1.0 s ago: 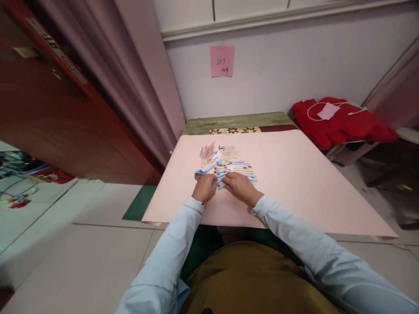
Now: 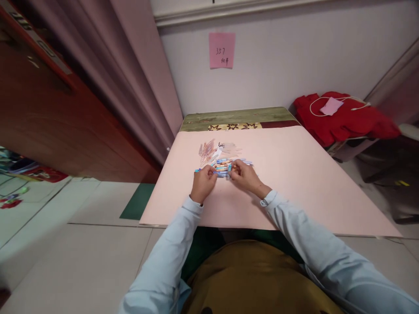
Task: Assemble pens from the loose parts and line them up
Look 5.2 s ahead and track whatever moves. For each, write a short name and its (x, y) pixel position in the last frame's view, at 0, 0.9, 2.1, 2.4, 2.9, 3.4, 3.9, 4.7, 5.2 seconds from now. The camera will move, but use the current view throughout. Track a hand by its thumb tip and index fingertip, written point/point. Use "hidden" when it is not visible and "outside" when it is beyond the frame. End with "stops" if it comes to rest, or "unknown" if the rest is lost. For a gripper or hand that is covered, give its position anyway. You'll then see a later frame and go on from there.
left hand: (216, 175)/(217, 174) (215, 184)/(217, 181) (214, 172)/(218, 172) (212, 168)/(213, 166) (219, 174)/(219, 170) (229, 185)/(212, 170) stops
right hand: (231, 173)/(230, 168) (225, 184)/(228, 184) (228, 171)/(229, 172) (230, 169)/(231, 170) (232, 168)/(232, 167) (225, 170)/(225, 172) (218, 166)/(218, 168) (224, 157)/(224, 157) (225, 164)/(224, 164)

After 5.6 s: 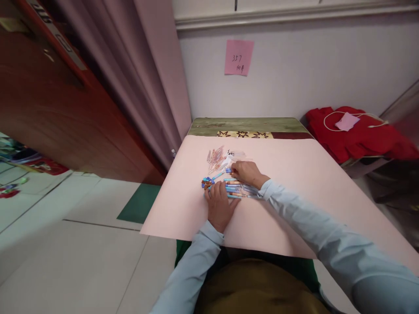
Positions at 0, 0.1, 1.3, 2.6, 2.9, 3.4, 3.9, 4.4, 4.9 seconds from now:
pen with purple cap: (228, 171) (228, 171) (228, 172) (228, 174) (229, 175) (229, 176) (231, 177) (233, 174) (238, 161)
right hand: (232, 174)/(234, 173) (232, 175)/(234, 174) (232, 171)/(233, 172) (234, 175)/(231, 173) (234, 176)/(231, 174) (235, 177)/(231, 176) (235, 178)/(232, 177) (235, 176)/(234, 174) (236, 167)/(238, 165)

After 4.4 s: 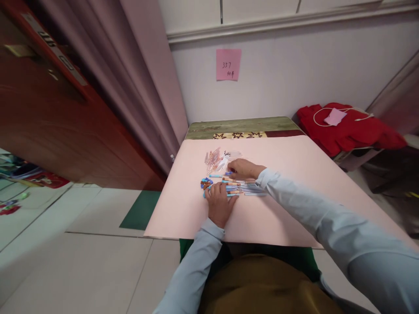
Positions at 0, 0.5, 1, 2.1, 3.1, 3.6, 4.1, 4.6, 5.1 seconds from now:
bunch of pastel pen parts: (241, 187) (241, 187) (241, 187) (241, 187) (241, 187) (241, 187) (241, 187) (245, 176) (242, 171)
pen with purple cap: (230, 173) (233, 160) (233, 161) (233, 174) hidden hidden hidden hidden hidden
left hand: (237, 195)/(227, 185) (236, 196)/(227, 185) (236, 195)/(227, 184) (239, 193)/(237, 180) (248, 155)/(245, 166) (240, 100)/(262, 138) (253, 149)/(248, 157) (245, 190)/(239, 170) (245, 182)/(238, 166)
right hand: (233, 175)/(231, 173) (232, 165)/(234, 164) (232, 167)/(233, 166) (233, 170)/(232, 170) (252, 153)/(256, 162) (298, 92)/(275, 134) (262, 138)/(264, 155) (250, 191)/(248, 168) (247, 179)/(244, 163)

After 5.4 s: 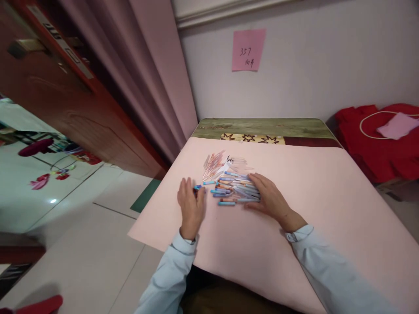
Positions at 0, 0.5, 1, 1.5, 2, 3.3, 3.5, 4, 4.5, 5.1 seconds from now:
pen front section with blue cap: (227, 204) (227, 204) (227, 204) (227, 204) (227, 204) (227, 204) (227, 204) (227, 204) (236, 206) (233, 206)
left hand: (203, 188)/(192, 178) (209, 185)/(202, 177) (187, 186)/(190, 181) (224, 201)/(226, 200) (232, 207)/(233, 202) (219, 197)/(222, 194) (219, 198)/(222, 196) (221, 198)/(223, 196) (236, 210)/(239, 205) (230, 206)/(234, 206)
right hand: (245, 206)/(249, 176) (258, 187)/(260, 173) (271, 184)/(268, 185) (262, 188)/(259, 186) (263, 190)/(262, 191) (258, 196)/(257, 193) (258, 196)/(257, 193) (248, 202)/(251, 205) (247, 204)/(249, 205) (251, 217)/(256, 213)

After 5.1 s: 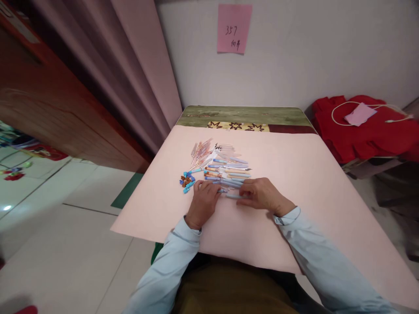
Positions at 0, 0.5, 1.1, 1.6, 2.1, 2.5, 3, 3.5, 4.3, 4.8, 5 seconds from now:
pen front section with blue cap: (221, 191) (215, 183) (222, 183) (223, 183) (226, 186) (229, 188) (229, 188) (228, 187) (215, 182) (216, 184) (218, 184)
left hand: (218, 192)/(222, 191) (211, 185)/(210, 180) (221, 188)/(224, 183) (221, 189)/(224, 183) (224, 191)/(228, 185) (228, 195)/(230, 187) (227, 194)/(229, 189) (226, 194)/(228, 187) (216, 184)/(212, 175) (217, 187)/(218, 183) (219, 188)/(221, 184)
right hand: (238, 200)/(242, 196) (233, 187)/(235, 189) (241, 181)/(240, 182) (241, 184)/(239, 185) (237, 186)/(235, 187) (236, 186)/(239, 189) (235, 185)/(238, 187) (237, 186)/(235, 182) (230, 190)/(226, 193) (231, 185)/(228, 186) (234, 178)/(232, 179)

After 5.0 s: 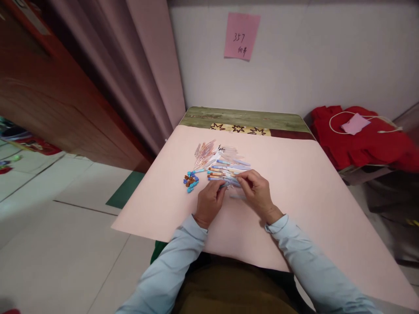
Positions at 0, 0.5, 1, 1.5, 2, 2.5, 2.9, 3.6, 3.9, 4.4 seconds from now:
light blue pen barrel: hidden hidden (245, 176) (246, 176) (248, 177) (254, 176) (263, 178) (248, 171) (238, 165) (232, 162)
pen front section with blue cap: (225, 183) (229, 185) (221, 182) (221, 181) (220, 182) (216, 182) (210, 178) (216, 182) (212, 186) (210, 188)
left hand: (225, 188)/(227, 184) (228, 191)/(231, 186) (223, 187)/(223, 183) (222, 186)/(222, 181) (220, 185)/(223, 180) (218, 184)/(217, 180) (210, 180)/(210, 175) (216, 186)/(217, 181) (212, 185)/(215, 182) (210, 188)/(213, 185)
right hand: (241, 178)/(238, 179) (240, 188)/(234, 183) (255, 176)/(253, 175) (252, 177)/(252, 176) (252, 178)/(252, 174) (256, 174)/(256, 174) (269, 166)/(267, 167) (243, 168)/(243, 165) (235, 168)/(235, 167) (228, 164)/(228, 162)

